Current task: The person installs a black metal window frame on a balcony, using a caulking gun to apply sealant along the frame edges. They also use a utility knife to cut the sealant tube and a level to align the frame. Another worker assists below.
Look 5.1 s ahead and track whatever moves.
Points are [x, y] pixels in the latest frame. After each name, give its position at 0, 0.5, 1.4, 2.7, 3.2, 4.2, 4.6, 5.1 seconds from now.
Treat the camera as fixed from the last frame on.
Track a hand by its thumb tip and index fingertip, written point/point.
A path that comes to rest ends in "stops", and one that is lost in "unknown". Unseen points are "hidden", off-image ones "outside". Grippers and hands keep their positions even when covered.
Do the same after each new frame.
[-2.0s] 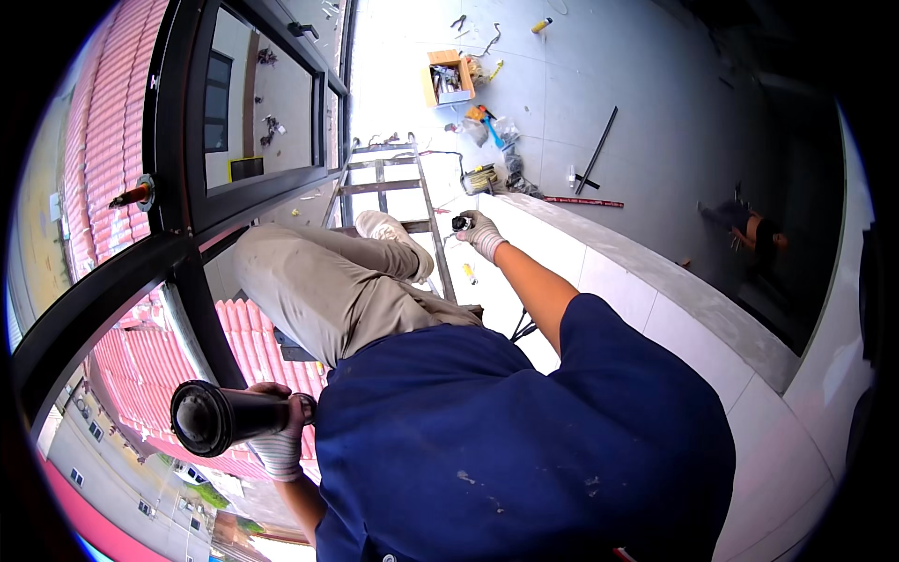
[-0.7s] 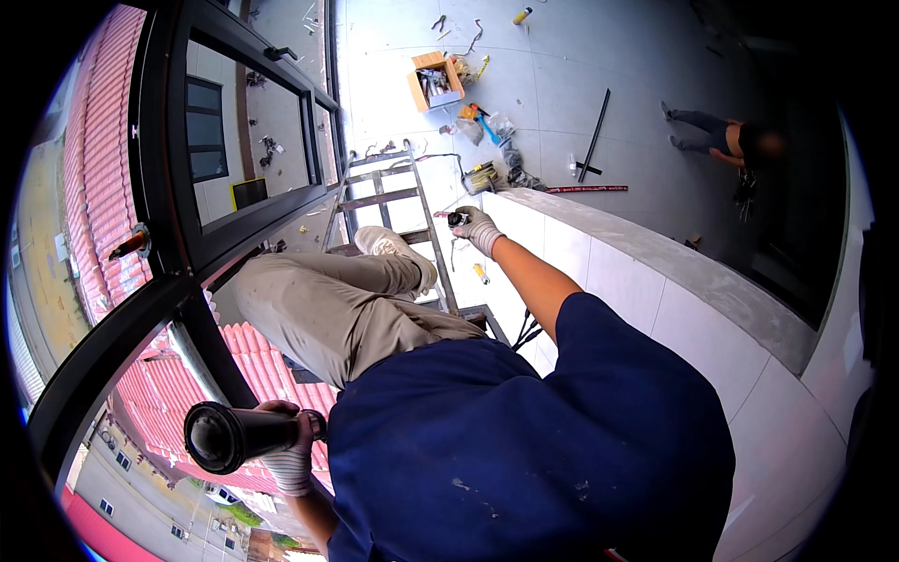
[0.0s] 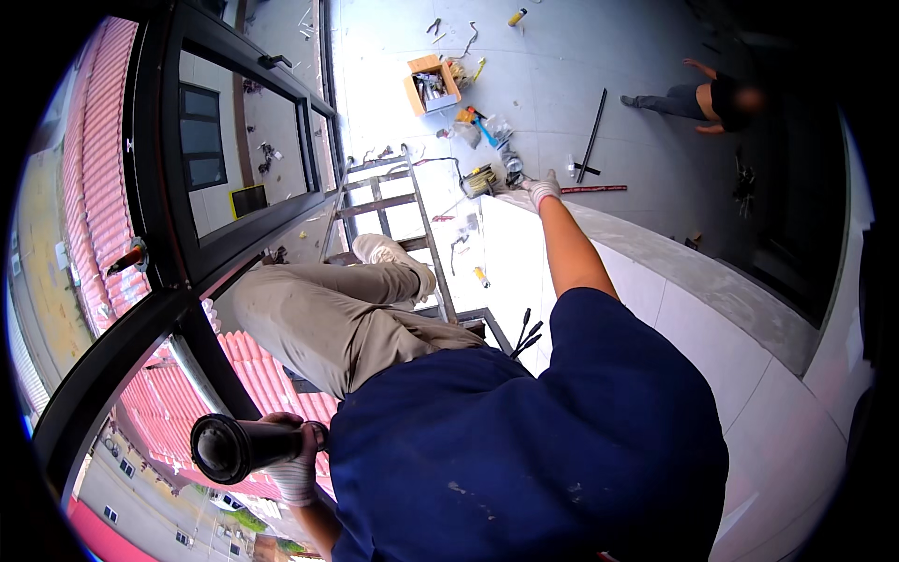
black caulking gun: [264, 444] [262, 442] [270, 441] [258, 504] [287, 538] [288, 538] [289, 533] [214, 389]
left hand: [311, 426]/[284, 415] [309, 425]/[284, 414] [314, 427]/[291, 418] [247, 525]/[231, 535] outside outside outside [279, 502]/[253, 475]
right hand: [519, 183]/[546, 173] [459, 240]/[470, 218] [336, 270]/[325, 243] [320, 422]/[317, 407] [342, 434]/[339, 419] [335, 438]/[330, 427] [337, 432]/[329, 416] [328, 430]/[316, 427]

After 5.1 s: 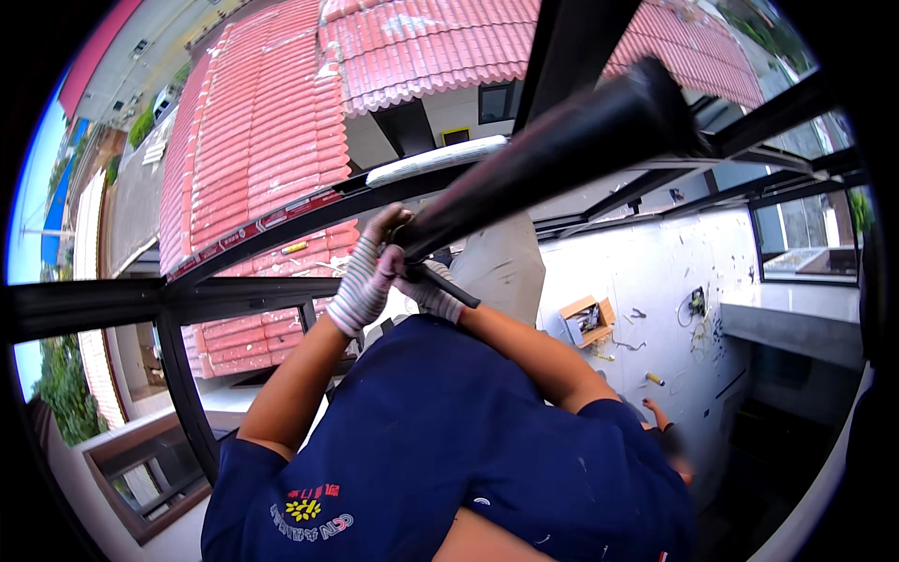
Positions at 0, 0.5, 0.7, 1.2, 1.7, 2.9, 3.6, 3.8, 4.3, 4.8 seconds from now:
black caulking gun: [492, 190] [607, 274] [614, 244] [372, 171] [267, 243] [297, 259] [302, 263] [307, 262] [310, 262] [319, 249]
silver sealant sausage pack: [435, 159] [435, 159] [435, 159] [435, 159] [434, 162] [442, 165] [447, 164] [446, 164] [447, 170] [448, 143]
left hand: [400, 248]/[400, 208] [391, 291]/[379, 260] [362, 313]/[347, 289] [375, 262]/[319, 207] [310, 269]/[287, 254] [316, 278]/[299, 269] [327, 283]/[308, 270] [330, 283]/[312, 269] [330, 280]/[312, 267] [326, 283]/[301, 263]
right hand: [394, 284]/[388, 268] [444, 308]/[445, 301] [452, 316]/[455, 309] [369, 299]/[362, 297] [429, 182]/[420, 138] [449, 168]/[439, 152] [444, 182]/[432, 158] [441, 183]/[428, 157] [434, 184]/[422, 161] [432, 153]/[431, 132]

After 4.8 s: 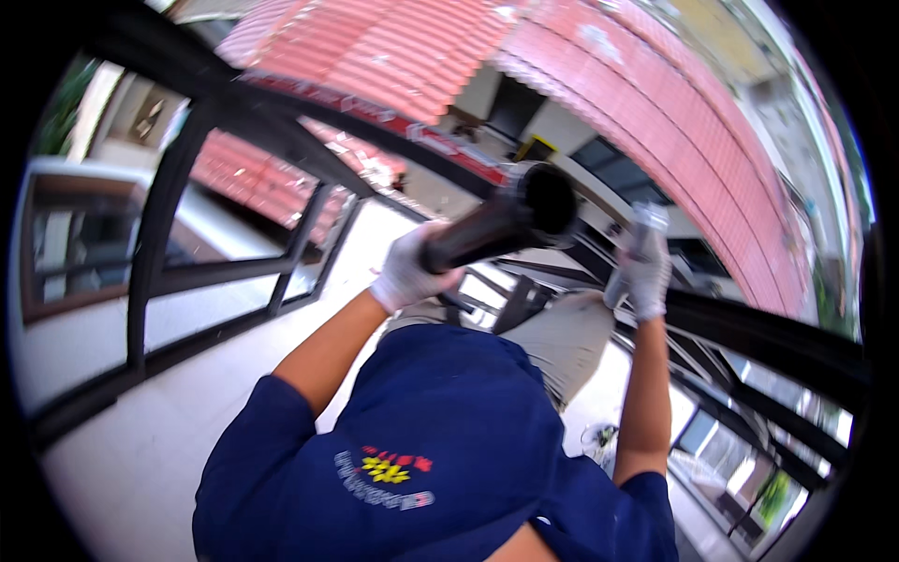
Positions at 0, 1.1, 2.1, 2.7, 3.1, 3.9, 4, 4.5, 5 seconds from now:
black caulking gun: [480, 235] [513, 292] [475, 274] [532, 321] [550, 337] [575, 353] [572, 349] [560, 324] [570, 373]
black cap with red and yellow nozzle: hidden hidden [688, 324] [662, 368] [670, 353] [747, 367] [758, 367] [722, 292] [750, 396]
silver sealant sausage pack: [635, 253] [730, 362] hidden hidden hidden hidden hidden hidden hidden
left hand: [458, 270]/[451, 230] [479, 309]/[491, 271] [465, 318]/[469, 298] [497, 337]/[509, 306] [488, 356]/[500, 326] [490, 381]/[516, 347] [491, 378]/[515, 343] [491, 365]/[501, 326] [479, 399]/[516, 361]
right hand: [620, 247]/[635, 233] [728, 398]/[734, 312] [689, 307]/[690, 310] [699, 434]/[700, 384] [615, 444]/[655, 358] [689, 461]/[718, 356] [690, 450]/[718, 341] [683, 363]/[699, 266] [705, 491]/[722, 484]

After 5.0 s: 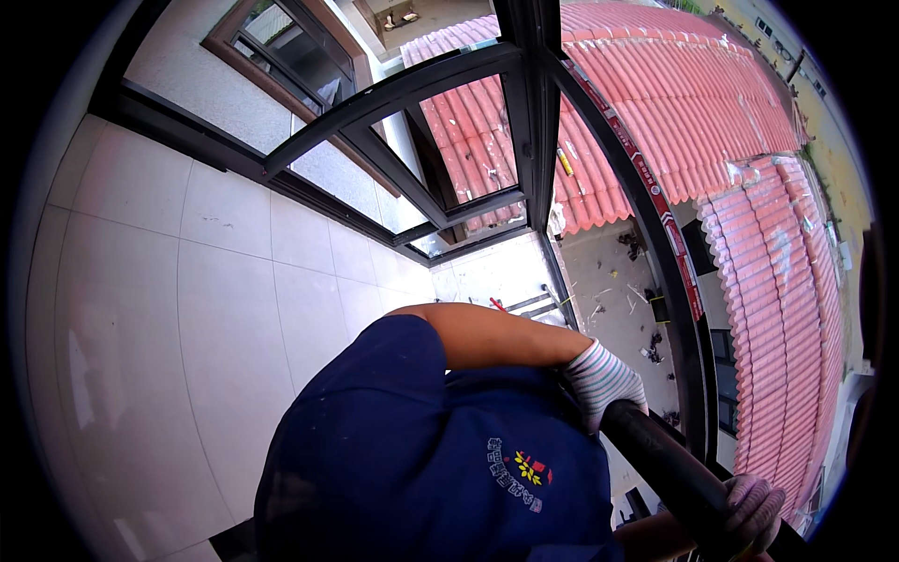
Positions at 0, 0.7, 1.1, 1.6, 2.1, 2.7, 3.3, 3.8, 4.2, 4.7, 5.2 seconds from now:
black caulking gun: [660, 461] [664, 405] [649, 414] [625, 421] [643, 451] [627, 470] [624, 478] [649, 448] [689, 411] [676, 445] [665, 460]
black cap with red and yellow nozzle: [753, 548] [779, 447] [756, 498] outside outside outside outside outside [564, 524] [538, 496] [531, 489]
left hand: [585, 434]/[628, 428] [610, 403]/[631, 381] [593, 413]/[614, 397] [584, 426]/[605, 427] [606, 451]/[625, 453] [603, 457]/[617, 451] [600, 464]/[615, 456] [612, 444]/[626, 437] [621, 424]/[642, 415] [617, 449]/[636, 441] [611, 465]/[631, 455]
right hand: outside/[750, 560] [761, 455]/[786, 399] [729, 493]/[767, 460] outside outside outside outside outside [569, 534]/[571, 527] [544, 510]/[546, 498] [539, 500]/[538, 490]

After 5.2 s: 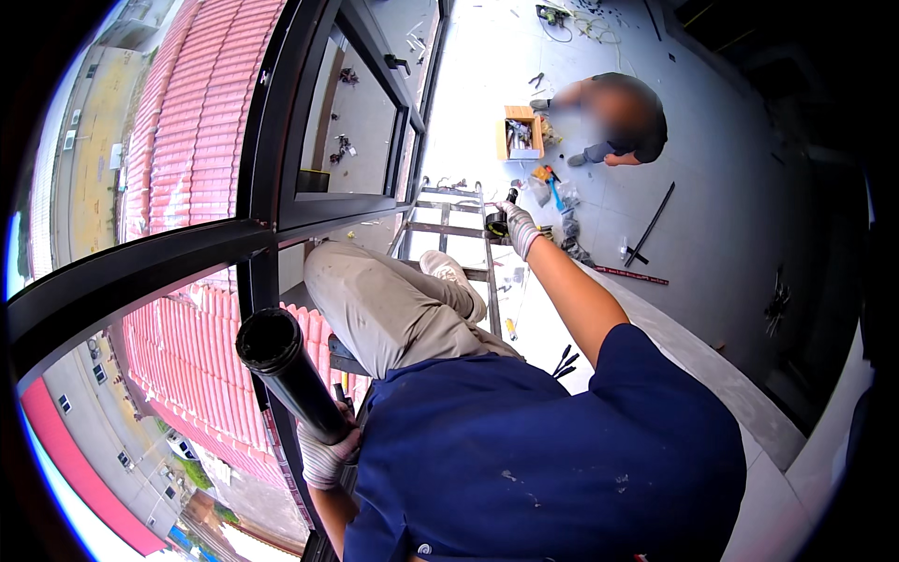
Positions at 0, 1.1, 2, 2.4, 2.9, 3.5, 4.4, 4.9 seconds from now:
black caulking gun: [301, 389] [305, 389] [305, 386] [308, 383] [312, 382] [311, 381] [315, 375] [318, 377]
black cap with red and yellow nozzle: [499, 221] [494, 217] [498, 210] [497, 201] [497, 197] [527, 193] [527, 154] [540, 112]
right hand: [495, 200]/[491, 211] [494, 195]/[483, 207] [502, 184]/[490, 199] [500, 177]/[494, 187] [497, 175]/[488, 185] [536, 169]/[521, 182] [537, 131]/[522, 138] [552, 96]/[542, 100]

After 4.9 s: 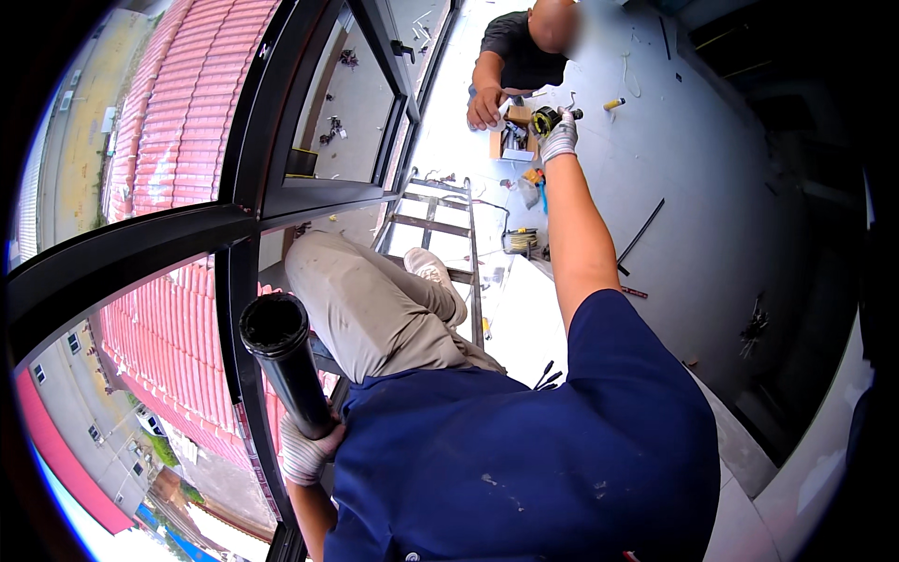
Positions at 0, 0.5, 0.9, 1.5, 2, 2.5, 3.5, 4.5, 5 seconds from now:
black caulking gun: [295, 379] [297, 377] [299, 374] [300, 373] [300, 372] [300, 371] [302, 371] [300, 366] [322, 360]
black cap with red and yellow nozzle: [548, 119] [549, 107] [560, 107] [566, 104] [577, 103] [587, 115] [596, 141] [585, 150] [570, 161]
white plastic nozzle: hidden [525, 94] [525, 94] [525, 94] [525, 94] [561, 125] [576, 149] [584, 161] [561, 171]
right hand: [562, 105]/[551, 107] [567, 95]/[548, 91] [582, 105]/[561, 96] [588, 99]/[570, 96] [594, 97]/[579, 93] [613, 107]/[599, 108] [614, 133]/[604, 137] [602, 140]/[585, 135] [578, 143]/[558, 138]

